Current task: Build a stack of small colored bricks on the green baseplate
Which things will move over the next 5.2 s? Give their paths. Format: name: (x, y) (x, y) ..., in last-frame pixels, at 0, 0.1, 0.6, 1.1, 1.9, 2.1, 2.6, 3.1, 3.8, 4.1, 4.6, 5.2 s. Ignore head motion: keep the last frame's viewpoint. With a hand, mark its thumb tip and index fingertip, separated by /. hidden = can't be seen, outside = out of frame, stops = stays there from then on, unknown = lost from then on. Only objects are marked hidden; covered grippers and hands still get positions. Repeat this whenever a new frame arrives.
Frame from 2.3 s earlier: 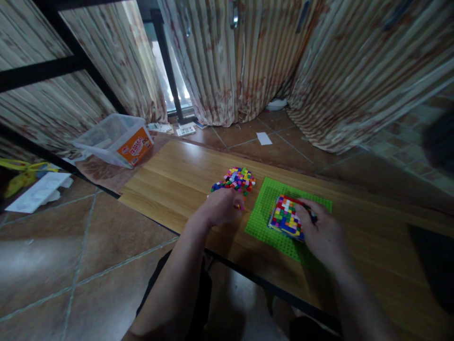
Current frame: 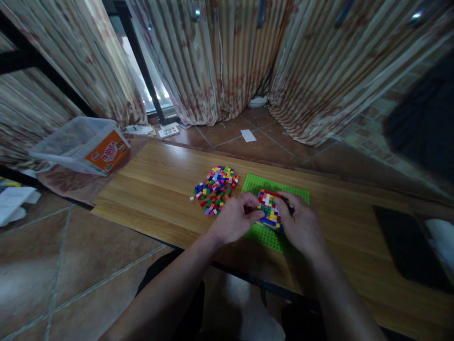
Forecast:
left hand: (264, 215)/(260, 212) (264, 215)/(260, 212) (247, 199)/(247, 199) (219, 213)/(219, 213) (244, 210)/(244, 213) (256, 214)/(257, 216) (259, 219)/(260, 217) (259, 208)/(258, 215) (259, 210)/(260, 212) (260, 210)/(261, 213) (210, 212)/(211, 213) (206, 213)/(210, 215)

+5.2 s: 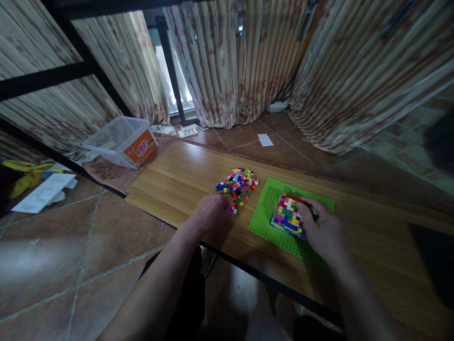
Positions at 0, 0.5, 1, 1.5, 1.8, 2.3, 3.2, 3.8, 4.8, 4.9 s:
left hand: (226, 210)/(230, 212) (229, 204)/(233, 209) (231, 208)/(232, 207) (229, 206)/(232, 208) (232, 205)/(233, 207) (232, 204)/(236, 206) (231, 199)/(235, 204) (274, 219)/(279, 219) (279, 222)/(281, 217) (279, 222)/(281, 216)

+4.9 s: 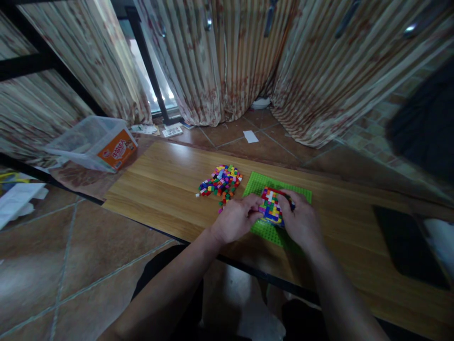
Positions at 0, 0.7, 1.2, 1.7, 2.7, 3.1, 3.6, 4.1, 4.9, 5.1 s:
multicolored brick stack: (273, 207) (282, 209) (279, 206) (272, 198) (273, 218) stops
green baseplate: (275, 211) (281, 225) (280, 221) (274, 217) (280, 229) stops
pink brick: (261, 209) (263, 200) hidden hidden hidden hidden hidden hidden hidden hidden
left hand: (261, 215)/(263, 210) (262, 208)/(267, 202) (277, 208)/(265, 186) (277, 203)/(266, 186) unknown
right hand: (280, 195)/(278, 192) (304, 192)/(294, 200) (295, 197)/(289, 207) (283, 192)/(277, 188) (287, 179)/(277, 184) (257, 181)/(265, 177) (257, 181)/(261, 192) (258, 183)/(262, 190) (257, 185)/(260, 192) (259, 188)/(262, 194)

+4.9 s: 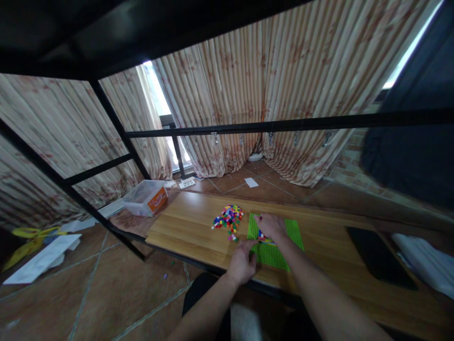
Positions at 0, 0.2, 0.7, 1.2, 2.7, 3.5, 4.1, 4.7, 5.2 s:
pile of loose colored bricks: (229, 219) (229, 219) (229, 219) (229, 219) (225, 233) (220, 220) stops
light blue brick: hidden hidden hidden hidden hidden hidden (233, 215) (249, 213) (269, 217)
left hand: (253, 257)/(259, 243) (253, 257)/(259, 245) (255, 258)/(261, 247) (255, 257)/(261, 248) (228, 215)/(234, 220) (218, 207)/(220, 206) (231, 211)/(233, 211) (250, 213)/(250, 213) (257, 220)/(259, 214)
right hand: (255, 216)/(260, 223) (257, 217)/(261, 224) (259, 220)/(264, 227) (259, 217)/(265, 225) (235, 219)/(231, 220) (228, 229)/(226, 228) (234, 216)/(233, 216) (250, 218)/(250, 213) (268, 218)/(271, 218)

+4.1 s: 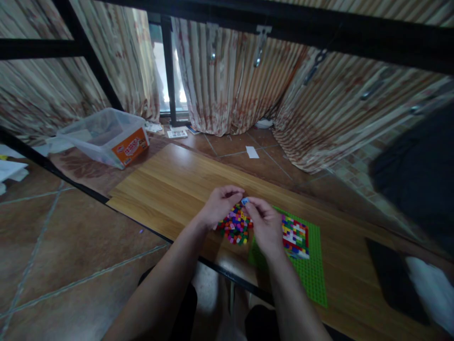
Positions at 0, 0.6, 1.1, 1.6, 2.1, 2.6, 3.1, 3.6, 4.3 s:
light blue brick: (245, 201) (272, 206) (288, 212) (284, 214) stops
left hand: (245, 195)/(246, 195) (277, 208)/(273, 205) (273, 213)/(278, 205) (275, 218)/(282, 207) (277, 220)/(286, 210) (278, 226)/(290, 215) (250, 208)/(254, 200) (229, 199)/(236, 189) (224, 203)/(229, 197)
right hand: (247, 204)/(244, 202) (271, 212)/(269, 204) (289, 214)/(289, 212) (284, 218)/(284, 214) (286, 213)/(281, 213) (286, 212)/(280, 213) (284, 213)/(281, 214) (287, 213)/(281, 215) (291, 212)/(286, 216)

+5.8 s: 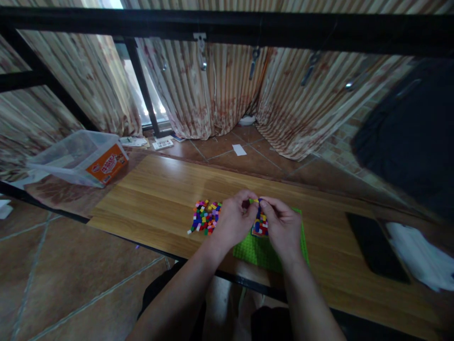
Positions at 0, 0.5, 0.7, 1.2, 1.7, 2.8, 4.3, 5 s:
dark purple brick: (260, 200) (274, 197) (279, 200) (268, 205) (267, 206) hidden hidden hidden
yellow-green brick: (255, 202) (254, 201) (249, 201) (251, 204) (251, 204) (257, 203) (268, 208) hidden
right hand: (263, 203)/(258, 201) (276, 200)/(270, 198) (283, 202)/(276, 201) (271, 205)/(264, 204) (269, 205)/(263, 206) (263, 206)/(258, 203) (268, 207)/(268, 211) (271, 205)/(268, 203)

